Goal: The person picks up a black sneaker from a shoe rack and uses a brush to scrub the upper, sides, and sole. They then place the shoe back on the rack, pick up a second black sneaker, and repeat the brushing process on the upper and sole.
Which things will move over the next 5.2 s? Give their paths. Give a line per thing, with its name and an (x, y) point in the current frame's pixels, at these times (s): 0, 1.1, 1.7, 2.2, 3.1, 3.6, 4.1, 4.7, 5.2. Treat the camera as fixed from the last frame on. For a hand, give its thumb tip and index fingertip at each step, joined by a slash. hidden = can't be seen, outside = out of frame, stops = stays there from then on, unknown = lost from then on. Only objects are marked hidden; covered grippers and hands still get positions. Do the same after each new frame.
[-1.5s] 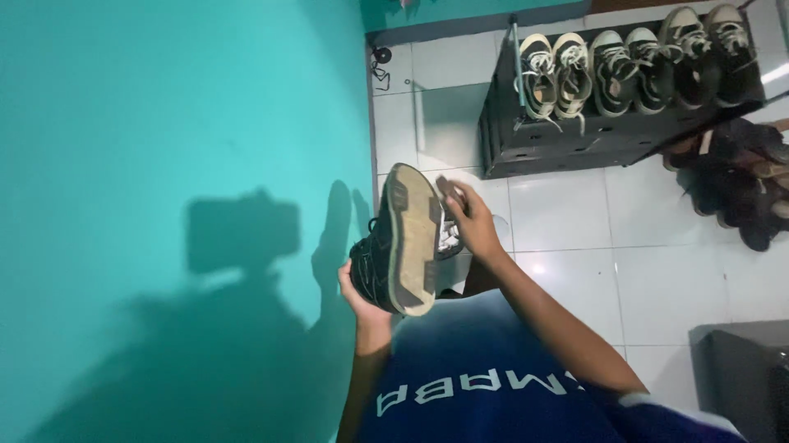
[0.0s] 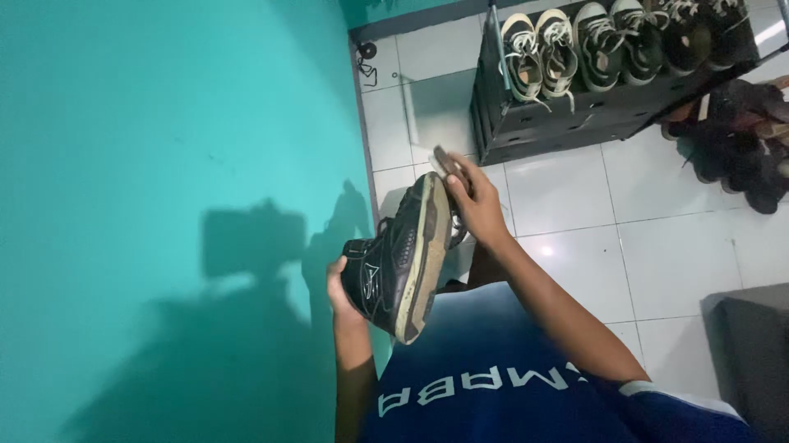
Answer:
black high-top sneaker: (398, 258) (412, 238) (405, 240) (411, 236) (404, 243) (393, 214) (395, 229) (389, 224) (394, 235)
wooden shoe brush: (449, 166) (447, 173) (408, 199) (426, 181) (457, 174) (424, 247) (415, 229) (403, 270) (429, 235)
left hand: (342, 258)/(367, 245) (410, 273)/(398, 275) (414, 281)/(405, 280) (413, 284)/(406, 279) (381, 281)/(373, 283) (375, 253)/(380, 251) (378, 256)/(381, 239) (352, 249)/(357, 240) (360, 256)/(370, 257)
right hand: (453, 181)/(452, 162) (444, 193)/(444, 158) (416, 212)/(400, 184) (425, 195)/(419, 168) (459, 191)/(466, 166) (434, 266)/(432, 232) (416, 253)/(422, 215) (415, 285)/(416, 247) (432, 251)/(443, 211)

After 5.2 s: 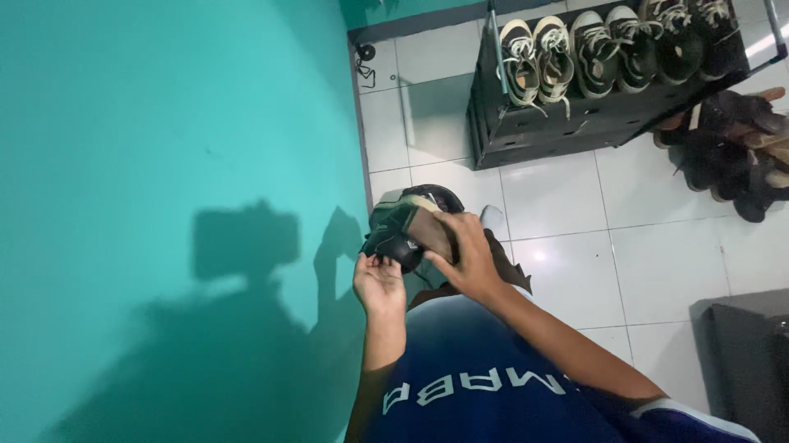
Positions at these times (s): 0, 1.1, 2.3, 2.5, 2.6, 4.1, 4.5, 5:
black high-top sneaker: (394, 234) (415, 228) (414, 208) (397, 230) (400, 229) (386, 230) stops
wooden shoe brush: (430, 234) (457, 205) (394, 245) (435, 200) (448, 197) (460, 199) (465, 197) (455, 207)
left hand: (360, 254)/(370, 256) (417, 240)/(422, 238) (367, 248)/(381, 226) (365, 252)/(378, 227) (362, 253)/(373, 227) (349, 261)/(356, 235) stops
right hand: (433, 250)/(444, 209) (448, 223)/(467, 185) (403, 263)/(409, 220) (429, 219)/(449, 182) (441, 212)/(462, 179) (453, 209)/(471, 188) (460, 204)/(474, 187) (444, 224)/(466, 200)

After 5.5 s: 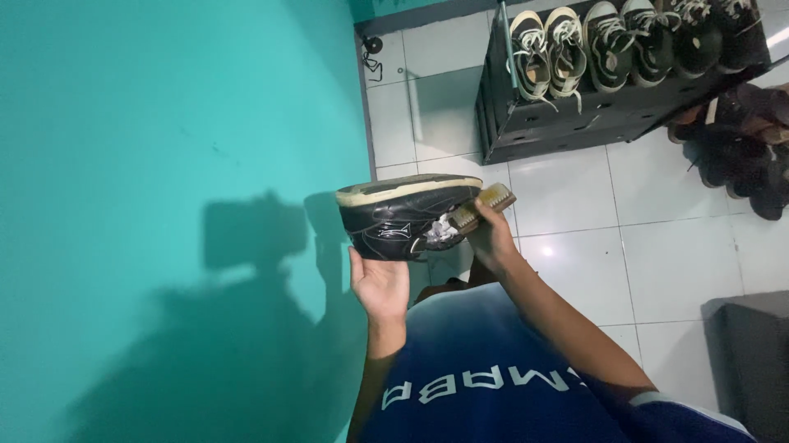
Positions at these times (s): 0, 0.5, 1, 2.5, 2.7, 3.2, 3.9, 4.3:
black high-top sneaker: (398, 218) (399, 221) (401, 216) (410, 222) (414, 220) (406, 221) (400, 221) (400, 221)
wooden shoe brush: (482, 208) (492, 206) (426, 226) (467, 189) (494, 181) (479, 182) (427, 205) (423, 214)
left hand: (350, 248)/(362, 220) (380, 254)/(383, 223) (359, 250)/(385, 227) (376, 248)/(394, 231) (370, 249)/(389, 233) (363, 256)/(381, 239) stops
right hand: (480, 201)/(468, 195) (489, 193)/(479, 186) (428, 255)/(434, 197) (460, 207)/(464, 175) (481, 193)/(493, 161) (467, 194)/(484, 164) (427, 228)/(428, 199) (429, 229)/(430, 199)

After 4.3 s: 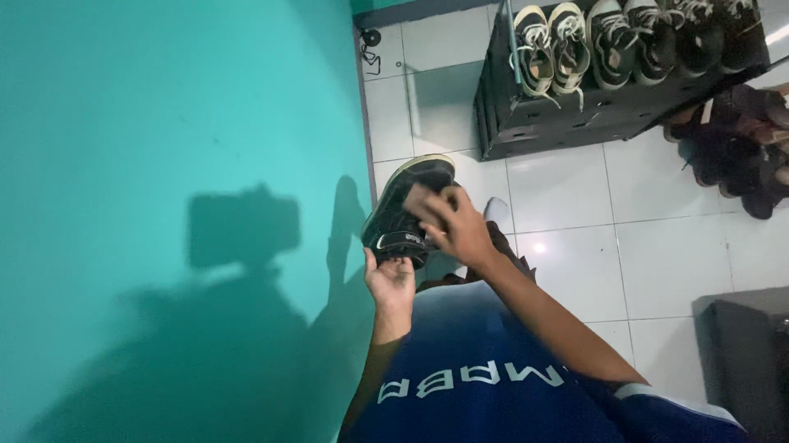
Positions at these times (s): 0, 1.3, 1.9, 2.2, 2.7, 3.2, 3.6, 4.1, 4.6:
black high-top sneaker: (401, 214) (399, 238) (390, 242) (389, 238) (378, 237) (371, 243) (366, 251) (403, 265) (409, 260)
wooden shoe brush: (425, 207) (482, 188) (485, 195) (430, 207) (434, 200) (444, 202) (449, 210) (427, 227) (427, 189)
left hand: (366, 250)/(383, 238) (380, 261)/(385, 243) (380, 270)/(370, 250) (389, 271)/(378, 244) (371, 272)/(356, 249) (335, 272)/(332, 244) (302, 271)/(325, 238) (323, 254)/(354, 225) (345, 248)/(372, 223)
right hand: (430, 222)/(433, 192) (469, 196)/(488, 174) (479, 199)/(485, 179) (437, 217)/(434, 197) (446, 205)/(442, 190) (456, 204)/(443, 192) (457, 222)/(440, 202) (433, 237)/(415, 210) (427, 197)/(427, 172)

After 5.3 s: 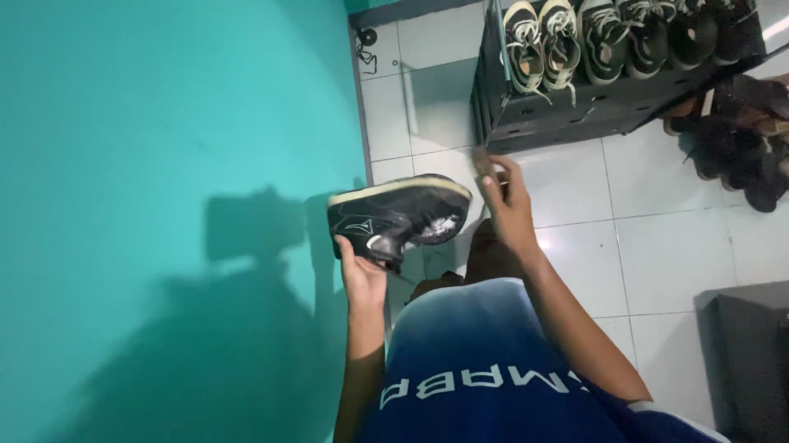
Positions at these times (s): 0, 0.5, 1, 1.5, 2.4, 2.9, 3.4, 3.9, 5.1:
black high-top sneaker: (394, 218) (400, 210) (405, 213) (401, 213) (419, 200) (463, 220) (620, 251) (679, 249) (550, 147)
wooden shoe brush: (486, 171) (478, 175) (487, 181) (455, 189) (444, 223) (491, 232) (647, 241) (715, 237) (564, 130)
left hand: (337, 239)/(355, 221) (352, 245)/(370, 233) (356, 253)/(376, 248) (356, 250)/(376, 246) (379, 235)/(399, 230) (426, 240)/(451, 242) (604, 291)/(601, 267) (644, 295)/(644, 277) (556, 178)/(548, 176)
right hand: (482, 180)/(488, 159) (461, 197)/(484, 161) (461, 201)/(490, 166) (455, 203)/(476, 166) (442, 242)/(456, 205) (483, 254)/(504, 219) (630, 263)/(664, 234) (697, 258)/(732, 227) (571, 137)/(563, 117)

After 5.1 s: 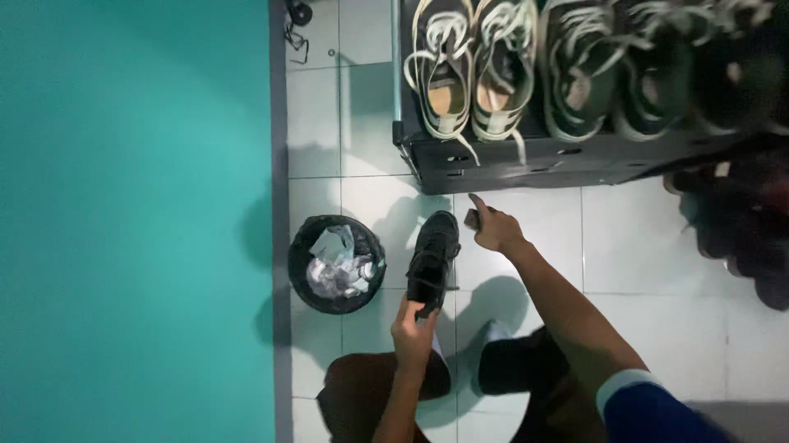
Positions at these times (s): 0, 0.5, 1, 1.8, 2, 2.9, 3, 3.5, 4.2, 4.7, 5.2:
black high-top sneaker: (433, 261) (420, 259) (425, 244) (430, 189) (427, 188) hidden hidden hidden hidden hidden hidden
wooden shoe brush: (473, 219) (450, 208) (467, 188) (461, 167) (459, 171) (491, 312) (508, 351) outside outside outside outside
black shoe rack cover flap: (561, 169) (536, 179) (530, 173) (544, 157) (545, 164) (527, 226) stops
left hand: (434, 312)/(422, 308) (425, 300)/(413, 296) (429, 283)/(419, 281) (440, 199)/(432, 198) (435, 190)/(427, 189) (488, 348)/(481, 340) (503, 366)/(498, 359) (640, 412)/(632, 392) outside outside outside
right hand: (480, 231)/(474, 200) (461, 217)/(455, 197) (480, 200)/(464, 187) (479, 175)/(462, 163) (475, 179)/(461, 166) (490, 326)/(489, 292) (504, 360)/(505, 336) outside/(658, 433) outside outside outside

